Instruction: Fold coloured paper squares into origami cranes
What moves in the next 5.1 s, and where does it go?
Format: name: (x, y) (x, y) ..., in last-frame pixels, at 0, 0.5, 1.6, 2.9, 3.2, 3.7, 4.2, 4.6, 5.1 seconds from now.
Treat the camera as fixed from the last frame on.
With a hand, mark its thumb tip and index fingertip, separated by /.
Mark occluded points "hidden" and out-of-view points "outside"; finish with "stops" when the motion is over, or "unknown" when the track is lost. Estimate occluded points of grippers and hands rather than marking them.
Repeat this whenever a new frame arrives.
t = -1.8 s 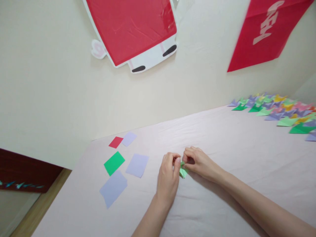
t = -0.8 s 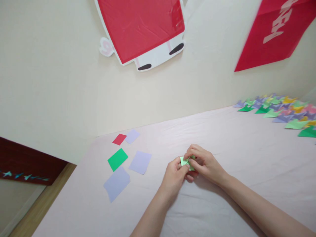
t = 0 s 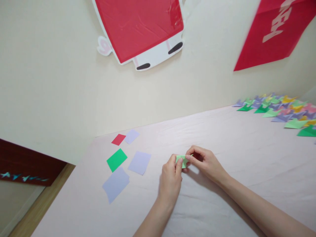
light green origami paper: (182, 161) (182, 160) (183, 163) (182, 163) (182, 163) (185, 171) (184, 170) (183, 167) (186, 167)
left hand: (182, 158)/(183, 166) (182, 156)/(186, 162) (179, 160)/(181, 164) (188, 180)/(176, 162) (185, 181)/(174, 164) (176, 171)/(178, 169) (173, 179)/(187, 166) (177, 175)/(186, 170) (185, 167)/(185, 169)
right hand: (185, 155)/(187, 160) (187, 153)/(188, 157) (186, 155)/(188, 159) (190, 153)/(183, 145) (192, 157)/(180, 154) (185, 159)/(179, 160) (191, 172)/(185, 174) (188, 169)/(187, 175) (191, 164)/(190, 168)

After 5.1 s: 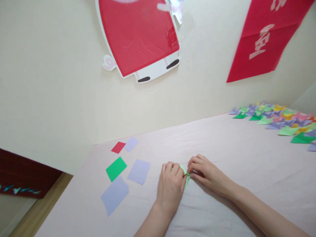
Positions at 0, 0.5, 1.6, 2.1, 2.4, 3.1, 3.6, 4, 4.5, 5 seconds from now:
light green origami paper: (186, 175) (183, 177) (183, 178) (183, 179) (183, 179) (182, 159) (184, 165) stops
left hand: (185, 175)/(185, 177) (183, 172)/(183, 176) (180, 171)/(182, 175) (184, 169)/(184, 172) (182, 169)/(184, 172) (185, 161)/(182, 156) (186, 167)/(187, 161) (187, 166)/(187, 163) (184, 162)/(184, 162) (182, 161)/(182, 163)
right hand: (191, 172)/(190, 177) (187, 172)/(188, 175) (185, 172)/(185, 173) (182, 171)/(185, 173) (184, 171)/(185, 174) (186, 160)/(189, 165) (186, 162)/(182, 165) (184, 162)/(182, 165) stops

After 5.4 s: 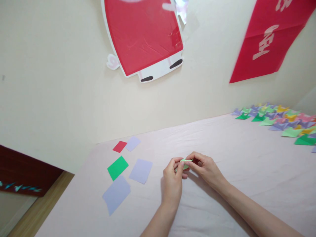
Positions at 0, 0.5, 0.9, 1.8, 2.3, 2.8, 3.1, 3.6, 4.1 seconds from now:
light green origami paper: (186, 163) (185, 164) (184, 165) (178, 166) (181, 165) (181, 165) (182, 163) (181, 165) (179, 166)
left hand: (183, 161)/(184, 161) (182, 160)/(183, 163) (181, 162)/(182, 162) (192, 183)/(181, 164) (194, 186)/(180, 165) (192, 189)/(178, 166) (204, 186)/(185, 163) (191, 188)/(179, 168) (179, 171)/(180, 161)
right hand: (185, 162)/(186, 164) (188, 158)/(188, 163) (188, 158)/(191, 163) (184, 157)/(183, 154) (187, 157)/(181, 148) (187, 156)/(182, 147) (187, 156)/(182, 147) (191, 154)/(184, 149) (186, 165)/(182, 169)

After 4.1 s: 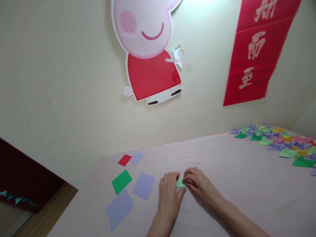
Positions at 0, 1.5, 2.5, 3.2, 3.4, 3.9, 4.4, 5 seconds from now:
light green origami paper: (181, 182) (182, 186) (181, 188) (184, 188) (183, 189) (183, 182) (182, 176) (182, 180)
left hand: (181, 188)/(181, 177) (181, 187)/(183, 179) (185, 190)/(184, 184) (182, 185)/(183, 189) (182, 185)/(183, 189) (178, 182)/(178, 187) (179, 179)/(180, 183) (182, 180)/(184, 186)
right hand: (187, 182)/(184, 185) (188, 185)/(185, 186) (185, 183)/(187, 188) (185, 181)/(188, 187) (183, 182)/(187, 188) (190, 172)/(192, 178) (182, 177)/(183, 182) (182, 177)/(184, 180)

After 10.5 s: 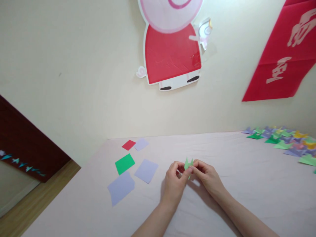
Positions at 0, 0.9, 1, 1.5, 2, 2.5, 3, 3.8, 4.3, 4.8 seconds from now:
light green origami paper: (189, 165) (196, 154) (195, 154) (193, 159) (190, 158) (190, 158) (190, 159) (192, 158) stops
left hand: (188, 168)/(187, 173) (194, 161)/(193, 169) (194, 161)/(193, 170) (189, 158)/(189, 162) (188, 156)/(187, 161) (187, 156)/(187, 157) (187, 157)/(186, 159) (186, 155)/(186, 161) (188, 154)/(187, 160) (188, 156)/(186, 160)
right hand: (188, 166)/(193, 173) (193, 151)/(196, 158) (193, 150)/(195, 156) (192, 152)/(192, 157) (191, 153)/(190, 152) (189, 154)/(189, 157) (188, 155)/(189, 159) stops

